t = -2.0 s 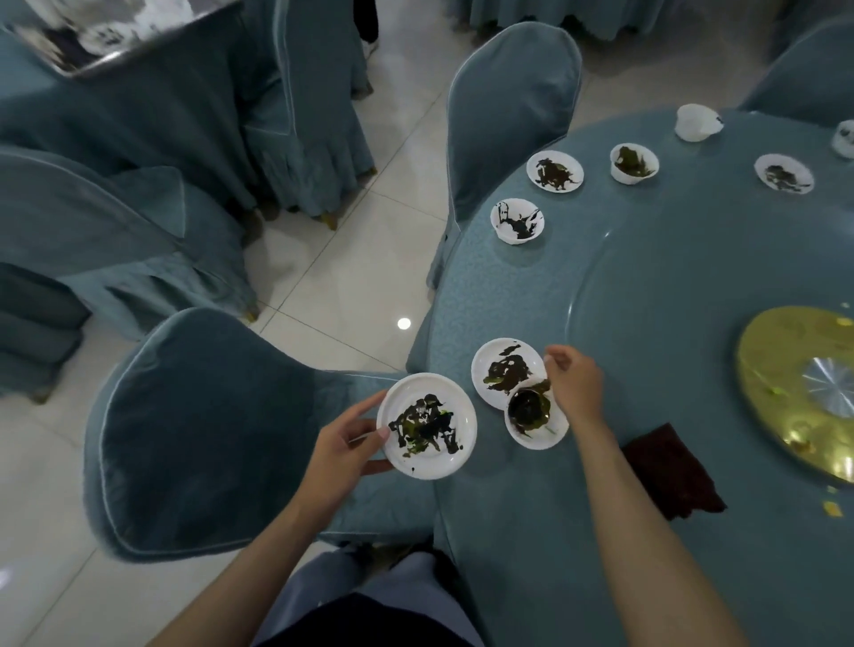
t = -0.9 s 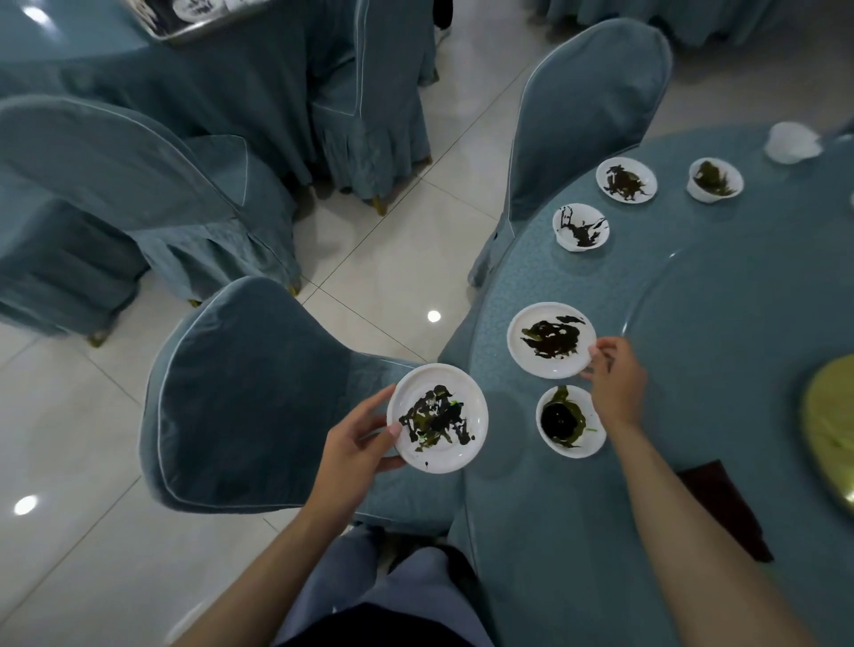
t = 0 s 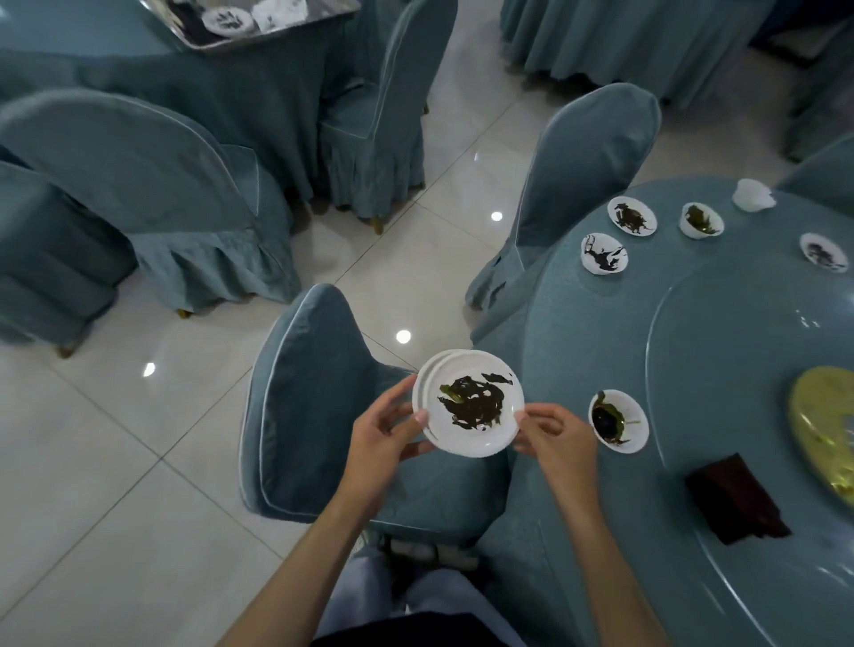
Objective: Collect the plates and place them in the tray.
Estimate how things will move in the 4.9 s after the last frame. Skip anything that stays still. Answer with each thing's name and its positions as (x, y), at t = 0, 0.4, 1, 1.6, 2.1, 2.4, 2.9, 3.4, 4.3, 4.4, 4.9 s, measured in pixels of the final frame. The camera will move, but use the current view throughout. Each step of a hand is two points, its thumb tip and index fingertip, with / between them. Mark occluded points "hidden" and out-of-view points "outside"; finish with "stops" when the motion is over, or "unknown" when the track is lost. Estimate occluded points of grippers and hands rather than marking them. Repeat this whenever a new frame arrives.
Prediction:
white plate with dark brown smear: (474, 404) (404, 438) (277, 419) (127, 310) (247, 225) (320, 164) (412, 120) (495, 98) (630, 129) (631, 126) (631, 117)
white plate with dark leafy leftovers: (632, 216) (632, 216) (632, 216) (632, 216) (632, 216) (632, 216) (632, 216) (632, 216) (632, 216) (632, 216) (650, 205)
left hand: (427, 414)/(417, 379) (362, 466)/(352, 428) (232, 446)/(208, 412) (67, 320)/(64, 291) (206, 216)/(212, 196) (288, 152)/(299, 136) (393, 112)/(408, 103) (479, 89)/(493, 84) (615, 114)/(623, 109) (616, 112)/(625, 107) (617, 105)/(627, 99)
right hand: (519, 415)/(522, 412) (454, 430)/(454, 419) (335, 397)/(335, 381) (192, 306)/(200, 296) (292, 240)/(293, 234) (356, 189)/(355, 180) (438, 168)/(440, 162) (524, 169)/(525, 168) (650, 222)/(648, 227) (645, 226)/(643, 233) (653, 213)/(656, 218)

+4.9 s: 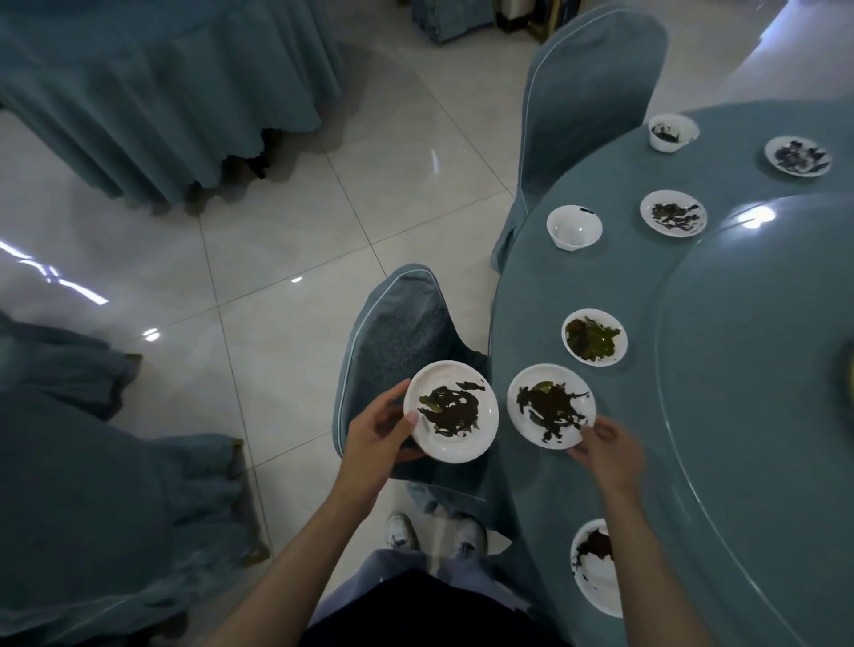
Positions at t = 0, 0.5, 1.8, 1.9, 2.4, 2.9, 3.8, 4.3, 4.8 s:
white plate with dark brown smear: (451, 411) (445, 391) hidden hidden hidden hidden hidden hidden hidden
white plate with dark leafy leftovers: (551, 406) (477, 373) (318, 196) (335, 185) (426, 120) (502, 81) (605, 100) (608, 104) (614, 92)
white plate with streaky leftovers: (674, 213) (674, 213) (674, 213) (674, 213) (674, 213) (674, 213) (674, 213) (678, 207) (642, 120)
left hand: (417, 416)/(411, 383) (423, 389)/(415, 357) (284, 192)/(287, 175) (301, 180)/(306, 163) (402, 105)/(410, 92) (481, 68)/(494, 59) (585, 80)/(595, 73) (589, 84)/(600, 76) (601, 74)/(610, 66)
right hand: (578, 432)/(582, 426) (520, 379)/(522, 365) (374, 208)/(376, 200) (404, 206)/(407, 203) (481, 179)/(488, 179) (540, 147)/(545, 148) (661, 220)/(677, 234) (675, 222)/(679, 228) (658, 130)/(666, 128)

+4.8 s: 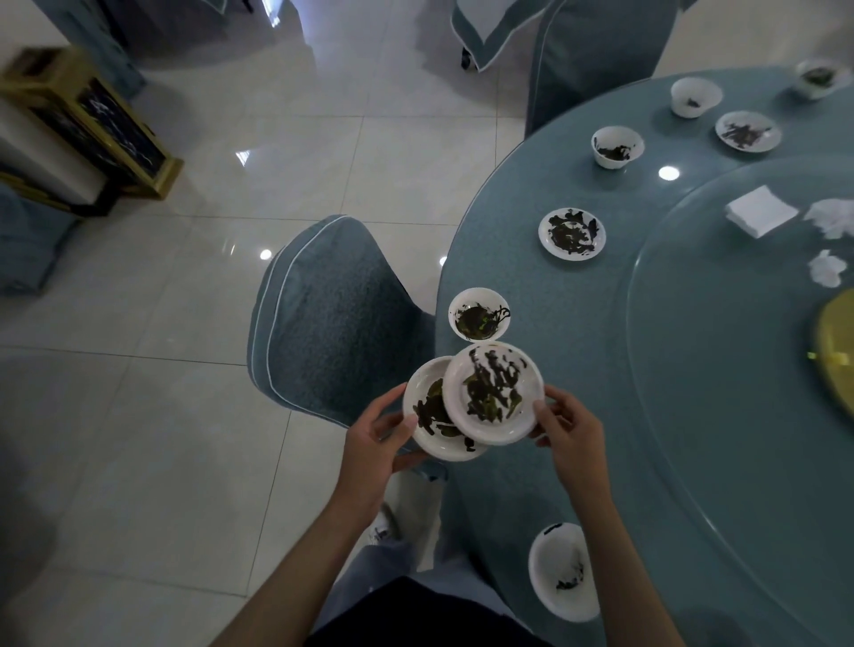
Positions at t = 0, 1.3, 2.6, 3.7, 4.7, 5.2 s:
white plate with streaky leftovers: (494, 392) (440, 403) (258, 228) (346, 68) (548, 29) (620, 62)
left hand: (416, 420)/(407, 389) (397, 416)/(391, 384) (215, 227)/(215, 201) (320, 57)/(329, 38) (532, 16)/(550, 12) (608, 43)/(627, 36)
right hand: (537, 406)/(537, 391) (490, 404)/(488, 385) (360, 252)/(367, 247) (408, 128)/(415, 133) (549, 132)/(554, 136) (578, 236)/(597, 248)

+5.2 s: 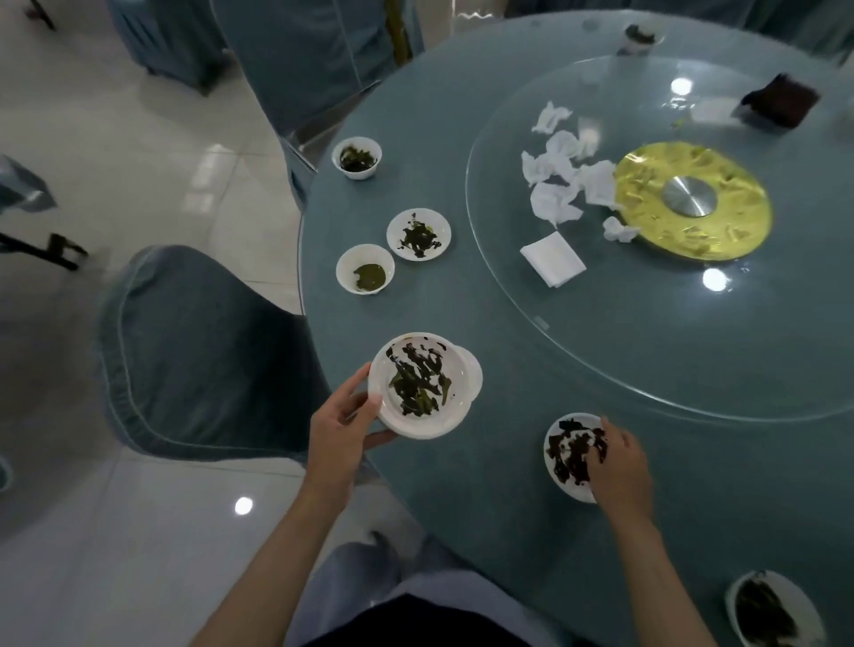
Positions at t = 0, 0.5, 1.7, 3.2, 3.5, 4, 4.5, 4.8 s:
white plate with dark sauce ring: (580, 456) (529, 469) (439, 381) (258, 314) (283, 264) (271, 243) (215, 237) (136, 230)
white plate with sauce and bright green bit: (419, 235) (419, 235) (419, 235) (419, 235) (419, 235) (417, 232) (357, 199) (230, 211)
left hand: (380, 397)/(375, 368) (371, 389)/(367, 359) (385, 388)/(382, 355) (215, 320)/(217, 294) (242, 271)/(243, 250) (231, 251)/(229, 233) (174, 245)/(174, 224) (97, 237)/(103, 215)
right hand: (597, 452)/(603, 428) (568, 463)/(564, 459) (488, 367)/(489, 368) (398, 299)/(395, 297) (431, 272)/(441, 264) (435, 253)/(442, 253) (379, 226)/(389, 223) (258, 233)/(266, 226)

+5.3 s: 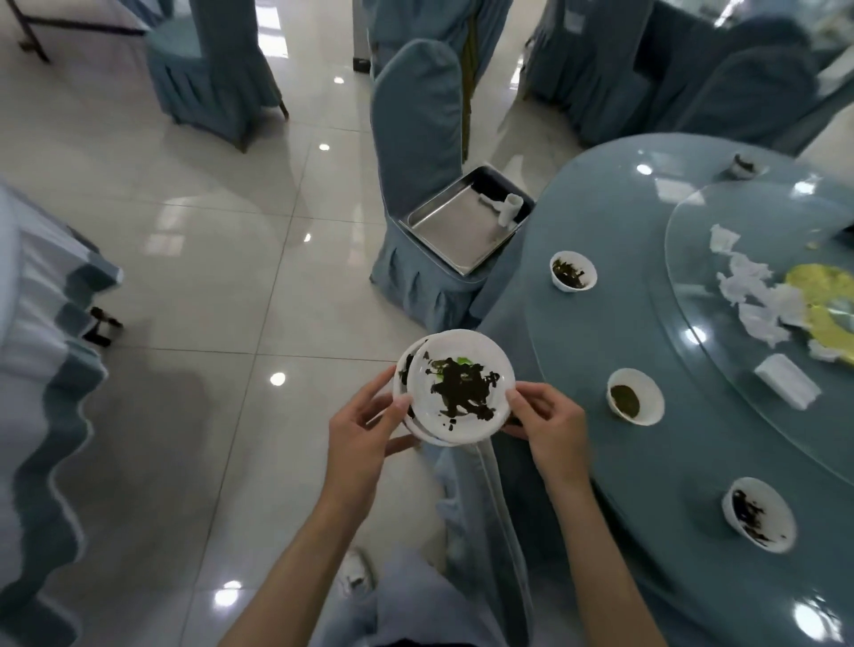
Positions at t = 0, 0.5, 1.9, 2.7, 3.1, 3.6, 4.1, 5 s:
white plate with sauce and bright green bit: (460, 386) (433, 295) (470, 149) (474, 186) (472, 203) stops
left hand: (407, 402)/(399, 367) (391, 296)/(395, 270) (448, 137)/(450, 133) (460, 179)/(459, 177) (459, 199)/(461, 194) (467, 197)/(463, 194) (488, 133)/(493, 134) (506, 177)/(511, 181)
right hand: (510, 395)/(509, 390) (474, 305)/(477, 294) (495, 161)/(497, 157) (488, 191)/(492, 188) (482, 212)/(489, 203) (482, 202)/(491, 201) (515, 154)/(516, 156) (583, 270)/(593, 265)

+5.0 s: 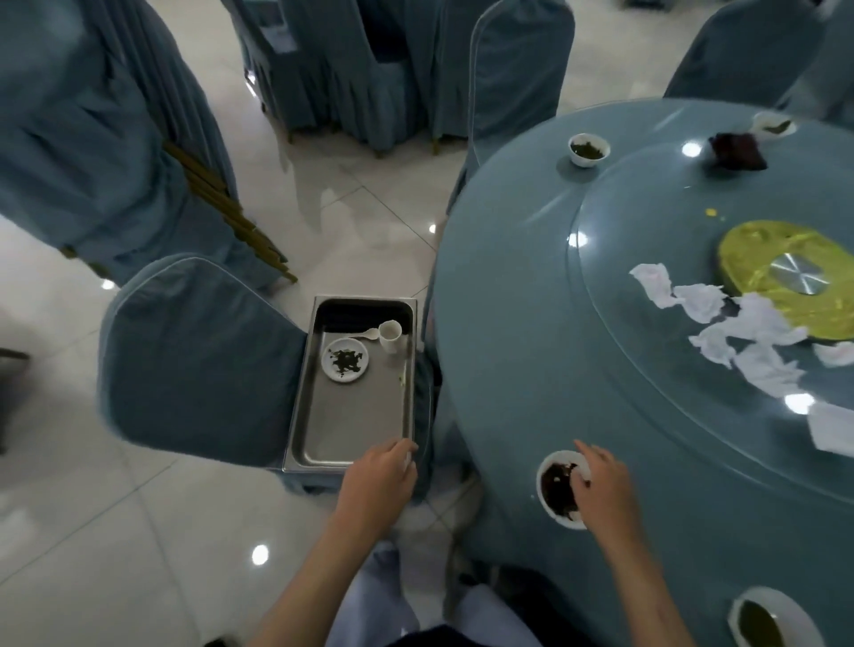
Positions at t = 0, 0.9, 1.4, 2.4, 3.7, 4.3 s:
white bowl with dark leafy scraps: (567, 488) (506, 516) (532, 521) (549, 536) hidden hidden
white bowl with green sauce: (777, 622) (777, 622) (777, 622) (724, 608) (425, 492) (280, 469)
left hand: (411, 458)/(414, 443) (476, 493)/(493, 482) (504, 507)/(518, 495) (523, 524)/(539, 513) (383, 495)/(390, 473) (233, 475)/(246, 453)
right hand: (580, 478)/(579, 451) (534, 500)/(531, 495) (590, 517)/(582, 518) (771, 633)/(762, 631) (457, 464)/(460, 467) (317, 443)/(321, 432)

